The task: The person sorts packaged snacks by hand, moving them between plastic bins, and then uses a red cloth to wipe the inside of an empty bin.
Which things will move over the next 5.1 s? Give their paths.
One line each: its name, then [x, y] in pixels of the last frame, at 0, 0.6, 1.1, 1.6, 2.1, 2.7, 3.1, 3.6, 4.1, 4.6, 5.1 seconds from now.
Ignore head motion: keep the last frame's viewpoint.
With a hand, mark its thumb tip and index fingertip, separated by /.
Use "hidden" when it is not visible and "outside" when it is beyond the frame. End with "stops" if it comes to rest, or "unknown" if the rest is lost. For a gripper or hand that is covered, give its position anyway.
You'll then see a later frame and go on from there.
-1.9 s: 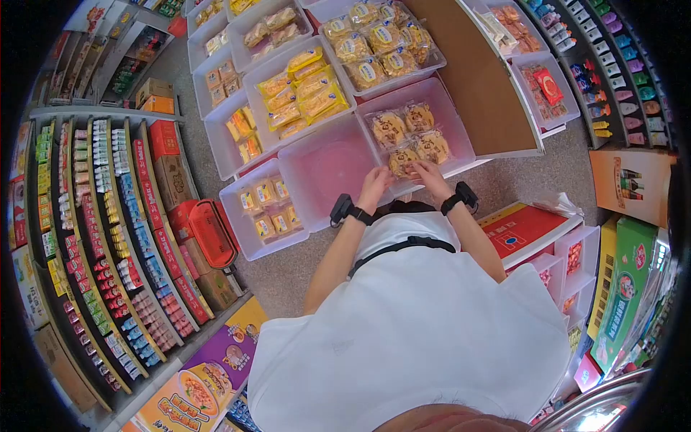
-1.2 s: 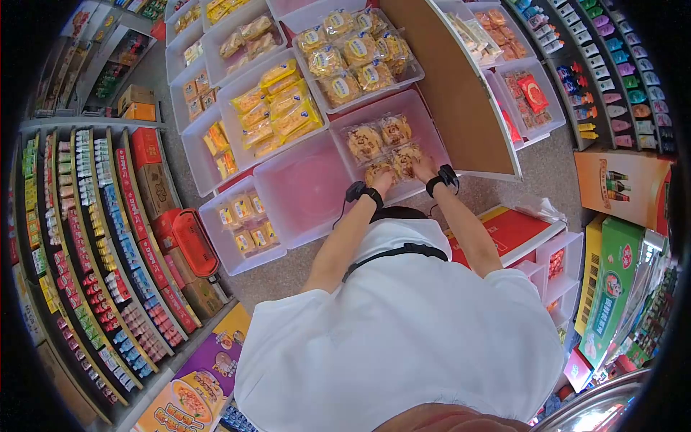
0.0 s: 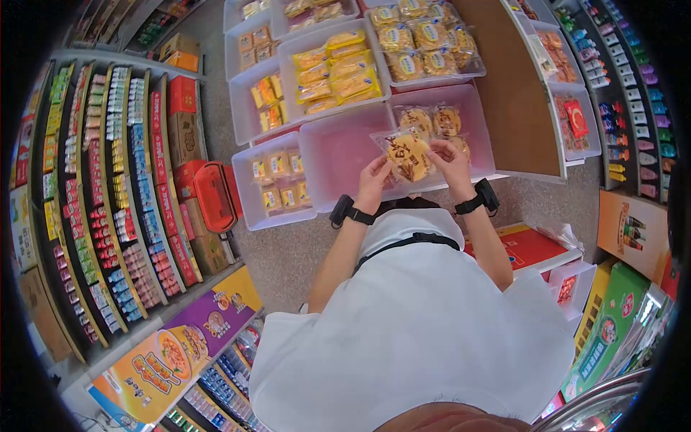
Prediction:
round pastry in clear wrapper: [408, 154] [352, 169] [351, 175] [344, 175] stops
round pastry in clear wrapper: [416, 121] [416, 121] [416, 121] [416, 121] [416, 121] [416, 121] [416, 121] [416, 121] [417, 119] [432, 124] [425, 132]
left hand: [392, 163]/[394, 158] [340, 181]/[343, 177] [341, 182]/[338, 180] [339, 181]/[330, 178] [349, 188]/[345, 181] [374, 180]/[370, 175] [412, 167]/[408, 159] [426, 137]/[412, 125] [422, 133]/[412, 125] [429, 121]/[426, 120] [413, 129]/[418, 129]
right hand: [431, 151]/[432, 143] [368, 167]/[370, 160] [363, 172]/[368, 166] [352, 169]/[353, 172] [345, 185]/[349, 179] [394, 161]/[388, 162] [432, 152]/[425, 151] [432, 131]/[430, 131] [430, 129]/[434, 126] [445, 133]/[445, 133] [438, 151]/[438, 144]

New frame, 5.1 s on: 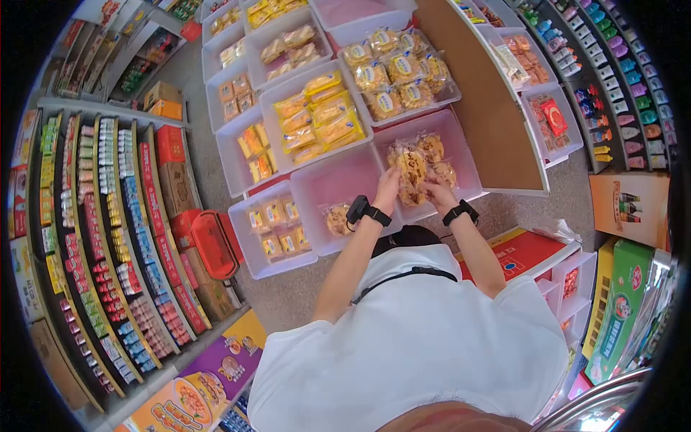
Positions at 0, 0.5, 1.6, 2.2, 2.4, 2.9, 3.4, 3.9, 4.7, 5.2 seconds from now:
round pastry in clear wrapper: [410, 167] [359, 201] [369, 216] [369, 214] [370, 210] stops
left hand: [398, 167]/[403, 165] [344, 209]/[349, 206] [358, 218]/[366, 219] [362, 212]/[366, 213] [364, 207]/[373, 206] [365, 206]/[371, 206] [364, 209]/[371, 208] [339, 218]/[348, 216] [407, 189]/[411, 191] [411, 184]/[409, 188]
right hand: [425, 182]/[424, 176] [382, 205]/[379, 200] [375, 214]/[381, 220] [380, 209]/[379, 209] [390, 204]/[388, 205] [425, 193]/[419, 193] [418, 205]/[421, 200] [419, 204]/[421, 199] [426, 191]/[421, 189] [422, 184]/[426, 181]

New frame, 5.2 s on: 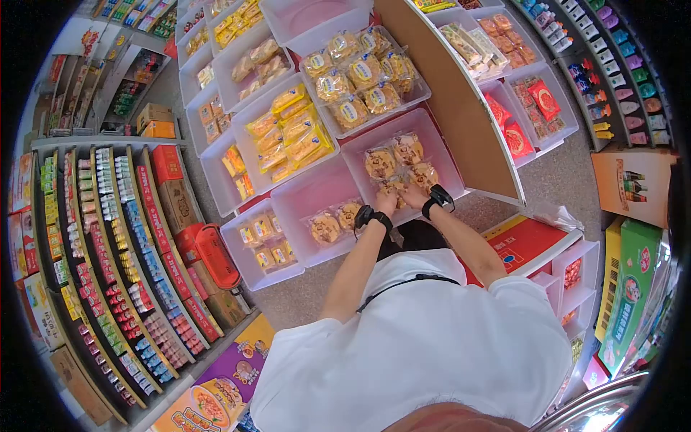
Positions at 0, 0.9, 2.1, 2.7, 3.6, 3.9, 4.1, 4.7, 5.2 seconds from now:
round pastry in clear wrapper: [393, 192] [399, 191] [366, 229] [343, 230] [335, 188] stops
left hand: [392, 188]/[392, 191] [389, 179]/[398, 178] [350, 245]/[358, 240] [323, 240]/[333, 233] [317, 201]/[321, 196] [335, 200]/[339, 199] [336, 198]/[340, 196] [387, 194]/[390, 192] [410, 177]/[413, 182]
right hand: [398, 190]/[404, 186] [404, 183]/[410, 184] [372, 213]/[375, 210] [348, 226]/[352, 221] [334, 192]/[339, 185] [340, 202]/[341, 202] [355, 203]/[353, 205] [414, 185]/[407, 185] [428, 168]/[432, 165]

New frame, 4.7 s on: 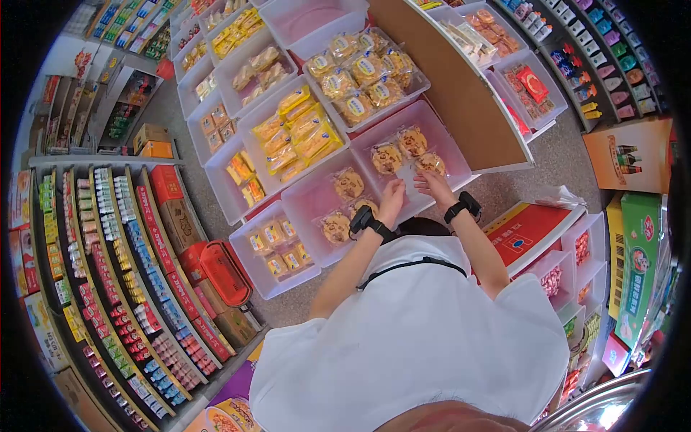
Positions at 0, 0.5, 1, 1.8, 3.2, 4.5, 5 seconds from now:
round pastry in clear wrapper: [430, 164] [429, 169] [426, 174] [427, 174] [345, 213] [321, 199] [321, 199]
left hand: [401, 181]/[402, 180] [417, 167]/[421, 172] [420, 165]/[424, 169] [416, 153]/[421, 159] [322, 221]/[329, 214] [325, 210]/[318, 203] [339, 209]/[321, 206]
right hand: [425, 170]/[418, 172] [435, 155]/[438, 153] [433, 155]/[439, 151] [435, 157]/[436, 158] [344, 202]/[346, 201] [330, 215]/[335, 211] [352, 207]/[352, 206]

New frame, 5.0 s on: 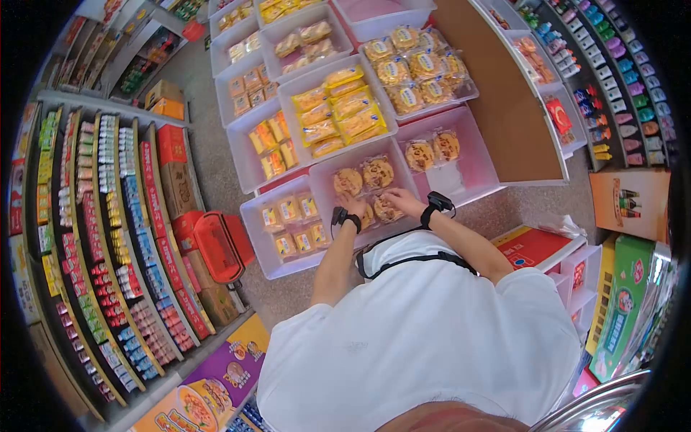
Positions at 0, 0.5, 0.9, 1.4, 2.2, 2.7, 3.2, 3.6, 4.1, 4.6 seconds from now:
round pastry in clear wrapper: [419, 154] [419, 154] [419, 154] [419, 153] [421, 155] [429, 158] [426, 167] [393, 183] [357, 211] [355, 217]
left hand: [365, 196]/[345, 190] [381, 183]/[367, 180] [430, 172]/[422, 167] [425, 158]/[416, 157] [427, 153]/[419, 154] [437, 160]/[425, 151] [430, 177]/[419, 165] [390, 191]/[379, 185] [349, 213]/[351, 209] [361, 216]/[361, 214]
right hand: [387, 194]/[385, 193] [436, 182]/[429, 184] [445, 167]/[438, 169] [432, 153]/[430, 155] [436, 153]/[436, 153] [451, 152]/[445, 161] [442, 162]/[435, 170] [416, 178]/[409, 183] [370, 203]/[372, 210] [359, 214]/[362, 216]

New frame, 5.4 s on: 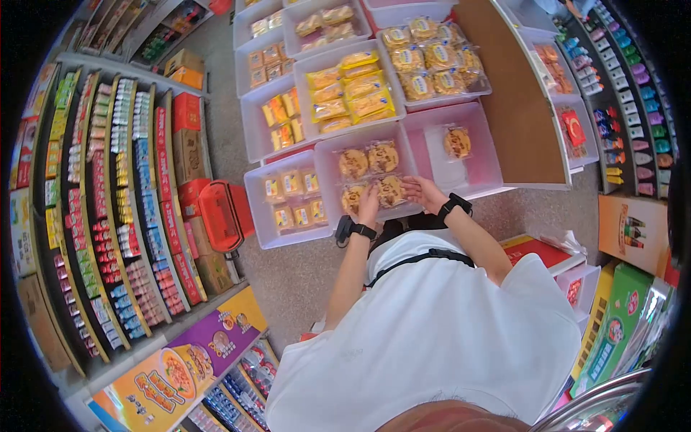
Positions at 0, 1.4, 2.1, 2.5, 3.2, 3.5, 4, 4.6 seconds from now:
round pastry in clear wrapper: [457, 143] [456, 141] [455, 155] [450, 160] [439, 163] [399, 171] [387, 187] [394, 186]
left hand: [377, 186]/[378, 185] [450, 138]/[447, 143] [452, 147]/[444, 152] [441, 146]/[446, 151] [426, 157]/[431, 160] [383, 177]/[390, 174] [378, 185]/[380, 188] [386, 193]/[388, 191]
right hand: [414, 176]/[406, 181] [460, 143]/[463, 140] [464, 153]/[460, 156] [464, 153]/[462, 155] [454, 165]/[451, 163] [421, 165]/[419, 161] [394, 191]/[395, 179] [418, 192]/[415, 189]

